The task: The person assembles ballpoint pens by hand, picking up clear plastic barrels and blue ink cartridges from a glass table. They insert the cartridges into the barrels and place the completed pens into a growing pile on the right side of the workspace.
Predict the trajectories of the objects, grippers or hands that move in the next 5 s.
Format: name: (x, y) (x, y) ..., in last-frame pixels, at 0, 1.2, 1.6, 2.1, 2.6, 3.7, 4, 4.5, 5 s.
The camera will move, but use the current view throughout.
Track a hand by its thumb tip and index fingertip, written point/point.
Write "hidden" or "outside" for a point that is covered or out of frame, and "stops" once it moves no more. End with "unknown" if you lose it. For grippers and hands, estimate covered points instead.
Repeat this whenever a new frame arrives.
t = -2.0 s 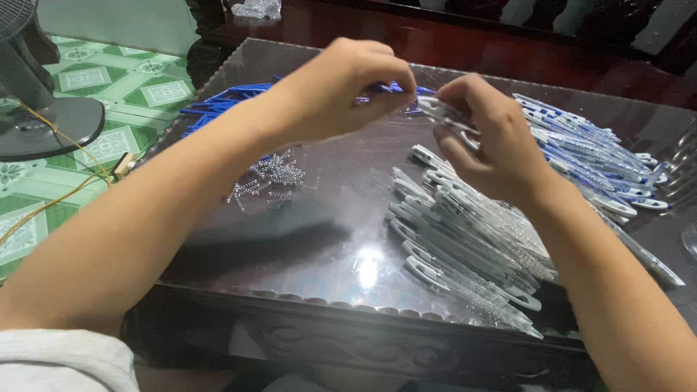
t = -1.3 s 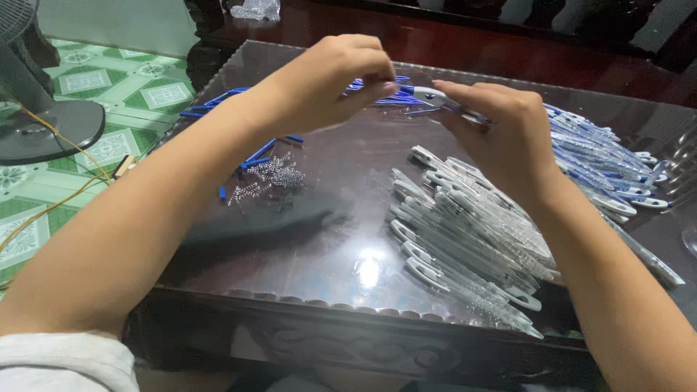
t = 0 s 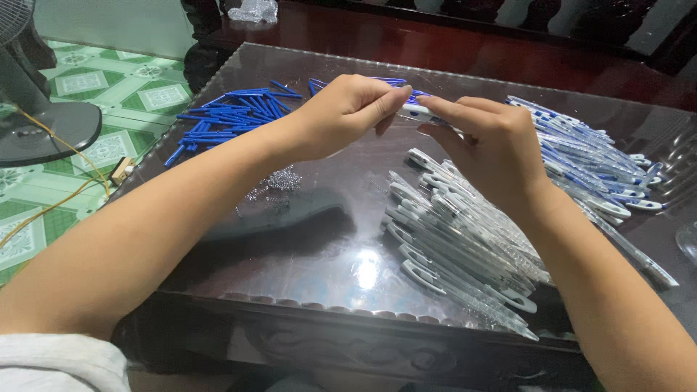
clear pen barrel with white clip: (450, 122) (549, 119) hidden hidden hidden hidden hidden hidden hidden
clear pen barrel with white clip: hidden (493, 162) (493, 162) (493, 166) (475, 145) (450, 138) (456, 130) (507, 86) (516, 79)
left hand: (409, 91)/(377, 133) (372, 156)/(368, 154) (371, 184)/(377, 174) (366, 166)/(366, 167) (388, 140)/(394, 142) (409, 120)/(400, 116) (423, 102)/(410, 109) (429, 115)/(422, 94) (412, 115)/(416, 119)
right hand: (423, 129)/(421, 101) (532, 130)/(540, 114) (487, 164)/(492, 152) (487, 167)/(489, 165) (469, 151)/(462, 151) (449, 139)/(434, 142) (457, 125)/(437, 137) (503, 73)/(499, 95) (509, 63)/(501, 89)

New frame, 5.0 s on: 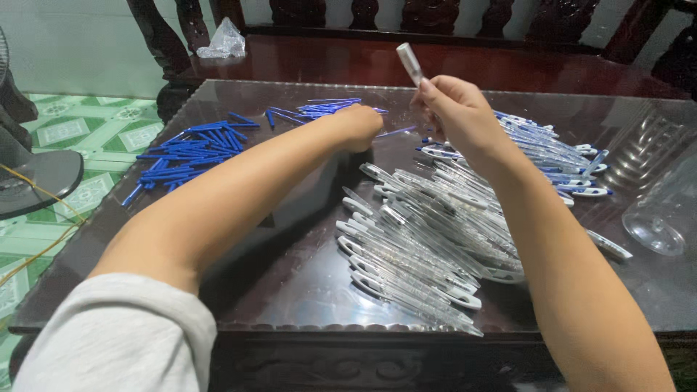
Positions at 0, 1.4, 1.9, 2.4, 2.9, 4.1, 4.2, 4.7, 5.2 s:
clear pen barrel with white clip: (428, 98) (361, 115) (358, 130) (356, 138) (358, 129) (386, 129) (386, 129) (373, 131) (367, 130)
thin blue ink cartridge: hidden (344, 124) (341, 135) (330, 136) (330, 132) (300, 103) (301, 101) (313, 123) (360, 129)
blue plastic pen plunger: hidden hidden (281, 118) (300, 101) (297, 102) (245, 94) (244, 92) (274, 114) (305, 120)
left hand: (363, 134)/(369, 138) (228, 175)/(233, 168) (283, 123)/(290, 106) (302, 101)/(309, 83) (297, 100)/(286, 87) (278, 95)/(273, 106) (275, 93)/(271, 101) (302, 119)/(301, 117) (311, 132)/(307, 123)
right hand: (419, 84)/(417, 108) (338, 114)/(332, 114) (335, 129)/(334, 142) (331, 142)/(325, 149) (332, 135)/(345, 160) (368, 116)/(369, 149) (367, 116)/(372, 151) (349, 138)/(344, 126) (344, 138)/(350, 121)

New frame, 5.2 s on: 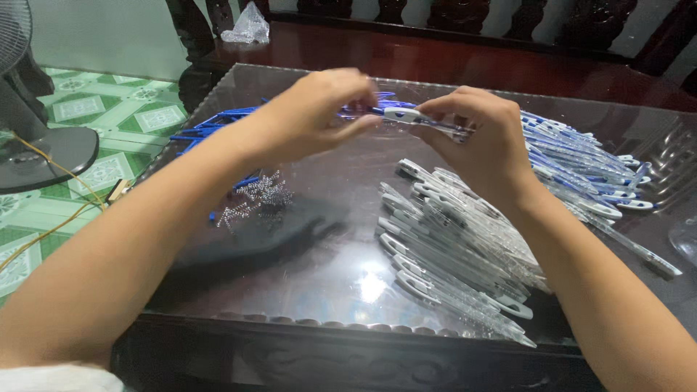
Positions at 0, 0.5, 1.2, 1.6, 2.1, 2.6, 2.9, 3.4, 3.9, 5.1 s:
clear pen barrel with white clip: (438, 124) (439, 127) (529, 120) (528, 123) hidden hidden hidden hidden hidden hidden
clear pen barrel with white clip: hidden hidden hidden hidden hidden hidden (477, 110) (447, 75) (418, 89) (434, 94)
thin blue ink cartridge: (430, 123) (439, 127) (529, 120) hidden hidden hidden hidden hidden hidden hidden
left hand: (378, 123)/(372, 113) (380, 113)/(360, 129) (362, 117)/(352, 125) (329, 128)/(315, 128) (299, 127)/(297, 113) (287, 177)/(264, 170) (289, 181)/(268, 174) (347, 54)/(351, 52) (350, 56)/(353, 56) (387, 35)/(393, 39)
right hand: (410, 132)/(420, 114) (407, 133)/(417, 121) (511, 128)/(522, 116) (507, 130)/(521, 119) (436, 172)/(432, 168) (463, 101)/(456, 102) (480, 71)/(497, 70) (494, 75)/(494, 65) (470, 87)/(470, 81) (444, 118)/(434, 112)

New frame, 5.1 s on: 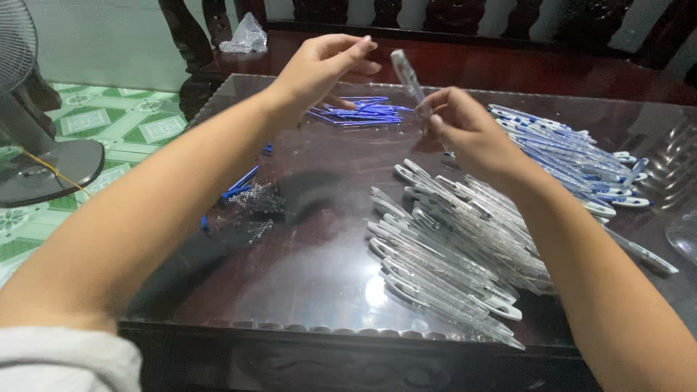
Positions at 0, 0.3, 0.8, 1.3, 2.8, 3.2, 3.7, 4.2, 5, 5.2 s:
clear pen barrel with white clip: (419, 98) (447, 66) (451, 69) (446, 74) (427, 99) (415, 120) (410, 125) (402, 134) (399, 139) (402, 134)
thin blue ink cartridge: hidden hidden hidden (406, 99) (395, 124) (391, 132) (388, 139) (377, 138) (368, 143) (375, 138)
blue plastic pen plunger: hidden hidden hidden hidden hidden hidden hidden (271, 163) (334, 109) (334, 104)
left hand: (369, 43)/(378, 46) (340, 121)/(335, 111) (328, 115)/(329, 112) (368, 143)/(366, 142) (270, 173)/(257, 163) (278, 155)/(274, 151) (252, 176)/(259, 167) (263, 166)/(268, 160) (334, 101)/(342, 82) (336, 95)/(332, 87)
right hand: (430, 121)/(421, 115) (451, 96)/(444, 88) (453, 95)/(444, 87) (399, 110)/(392, 104) (391, 122)/(384, 115) (383, 133)/(380, 123) (379, 138)/(375, 126) (376, 146)/(374, 137) (374, 153)/(377, 159) (377, 144)/(402, 164)

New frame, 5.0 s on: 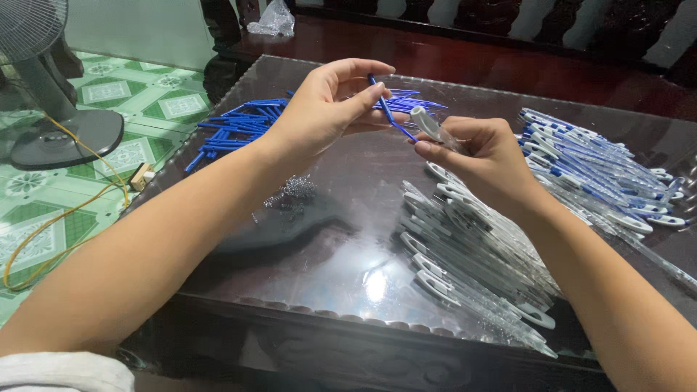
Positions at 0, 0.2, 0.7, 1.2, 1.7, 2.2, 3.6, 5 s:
clear pen barrel with white clip: (444, 136) (449, 131) (444, 148) (489, 118) (488, 118) (441, 133) (485, 110) hidden
thin blue ink cartridge: (412, 137) (421, 132) (410, 111) (399, 89) (405, 95) (435, 131) (485, 110) hidden
blue plastic pen plunger: (381, 99) (383, 94) (388, 138) (344, 74) (346, 78) hidden hidden hidden
left hand: (384, 91)/(392, 72) (387, 85)/(383, 76) (419, 162)/(424, 153) (379, 76)/(373, 85) (377, 81)/(371, 85) (396, 136)/(425, 91) (394, 111)/(371, 139) (306, 167)/(300, 163)
right hand: (417, 148)/(419, 155) (422, 139)/(445, 162) (414, 165)/(427, 159) (471, 116)/(463, 124) (465, 122)/(462, 119) (436, 138)/(428, 122) (468, 126)/(472, 100) (496, 121)/(490, 128)

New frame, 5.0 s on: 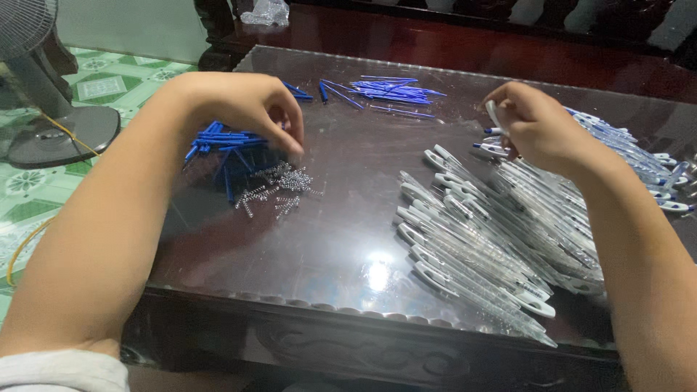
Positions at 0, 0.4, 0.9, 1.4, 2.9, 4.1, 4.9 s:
clear pen barrel with white clip: (505, 133) (483, 136) (467, 134) (465, 139) (437, 160) (484, 132) (479, 161)
small metal spring: hidden hidden (305, 233) (315, 231) (392, 159) hidden hidden
left hand: (301, 158)/(294, 155) (310, 173)/(300, 171) (329, 157)/(334, 158) (311, 231)/(296, 228) (385, 159)/(387, 159) (325, 204)/(315, 198) (344, 188)/(327, 177)
right hand: (494, 107)/(488, 115) (473, 119)/(457, 120) (441, 131)/(424, 128) (444, 137)/(425, 136) (417, 169)/(403, 155) (471, 144)/(466, 137) (465, 175)/(478, 177)

